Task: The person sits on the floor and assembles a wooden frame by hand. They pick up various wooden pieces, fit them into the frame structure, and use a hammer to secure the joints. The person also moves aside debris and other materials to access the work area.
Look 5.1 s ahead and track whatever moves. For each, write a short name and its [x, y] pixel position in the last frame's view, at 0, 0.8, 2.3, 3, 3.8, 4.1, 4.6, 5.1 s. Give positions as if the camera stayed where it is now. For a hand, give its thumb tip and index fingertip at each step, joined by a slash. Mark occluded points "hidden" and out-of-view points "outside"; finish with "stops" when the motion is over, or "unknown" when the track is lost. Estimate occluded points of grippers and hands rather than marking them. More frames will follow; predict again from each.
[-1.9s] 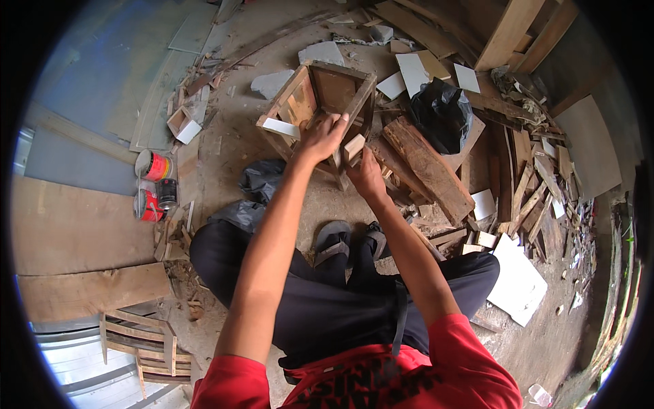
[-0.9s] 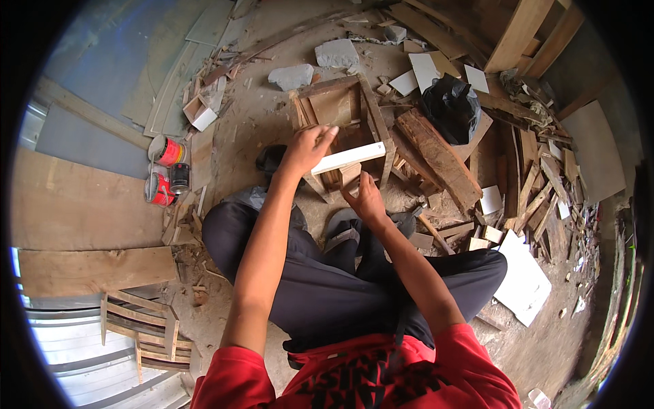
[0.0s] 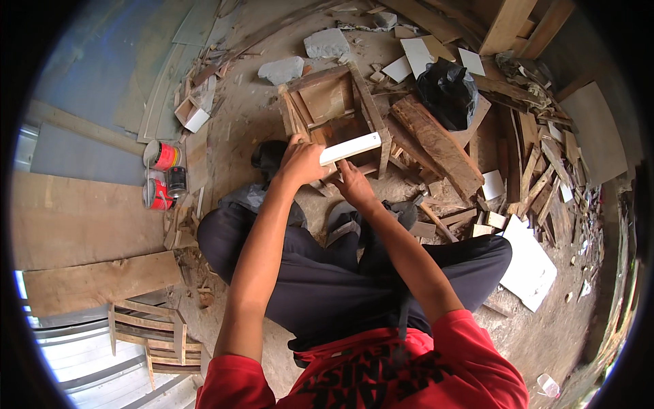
wooden stool frame with white strip: [333, 121] [335, 129] hidden [339, 128] [330, 142] [345, 133] [328, 136] [284, 134]
short plywood block: [337, 172] [332, 120] [322, 110] [318, 115] [359, 98] [435, 175] [416, 196] [369, 163]
left hand: [330, 169]/[323, 156] [288, 120]/[295, 121] unknown
right hand: [339, 180]/[340, 164] [338, 128]/[339, 118] [333, 121]/[329, 102] [336, 120]/[323, 102] [357, 130]/[384, 100] [416, 185]/[436, 170] [403, 209]/[420, 191] [367, 183]/[383, 165]

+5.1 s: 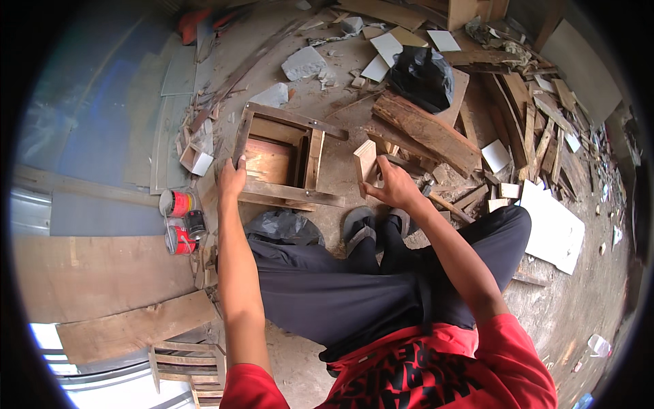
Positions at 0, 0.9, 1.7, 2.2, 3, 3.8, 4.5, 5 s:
wooden stool frame with white strip: [281, 158] [284, 155] [279, 155] [276, 149] [281, 152] [290, 152] [332, 145] [329, 144]
short plywood block: [365, 167] [337, 161] [335, 144] [279, 166] [292, 173] [354, 167] [412, 182] [412, 182]
wooden-handled hammer: [450, 208] [450, 208] [450, 208] [450, 208] [450, 208] [450, 208] [438, 203] [433, 200]
left hand: [242, 154]/[234, 161] [244, 154]/[227, 161] [235, 155]/[235, 169] [253, 152]/[252, 157] [271, 167]/[261, 158] [270, 158]/[267, 160] [334, 152]/[321, 141] [334, 138]/[319, 134]
right hand: [367, 187]/[379, 165] [330, 164]/[346, 167] [327, 157]/[345, 145] [295, 181]/[295, 159] [302, 176]/[295, 163] [368, 175]/[367, 163] [446, 209]/[449, 205] [438, 205]/[441, 204]

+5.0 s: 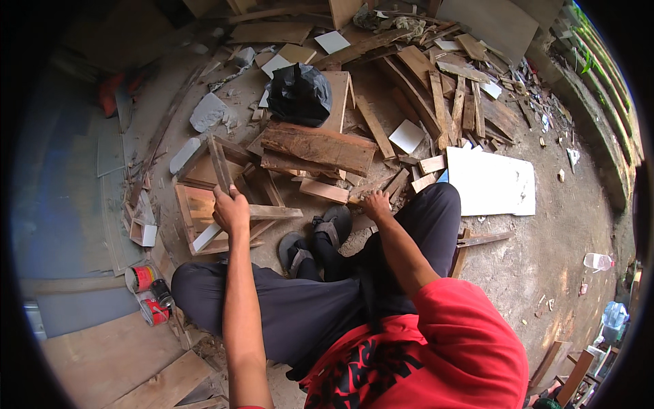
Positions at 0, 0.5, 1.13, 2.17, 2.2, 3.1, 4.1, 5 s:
wooden stool frame with white strip: [225, 196] [232, 191] [232, 191] [221, 200] [220, 200] [213, 205] [207, 208] [221, 188]
wooden-handled hammer: [358, 201] [355, 201] [354, 193] [385, 177] [384, 177] [358, 204] [369, 185] [361, 184]
left hand: [232, 187]/[220, 187] [288, 166]/[269, 147] [333, 156]/[327, 135] [263, 176]/[260, 190] [264, 177]/[260, 190] [225, 194]/[228, 203] [252, 192]/[237, 185] [263, 177]/[239, 180]
right hand: [365, 204]/[368, 201] [349, 200]/[366, 196] [355, 197]/[365, 207] [380, 189]/[392, 191] [383, 186]/[393, 187] [318, 165]/[304, 132] [369, 203]/[388, 190] [317, 159]/[332, 157]

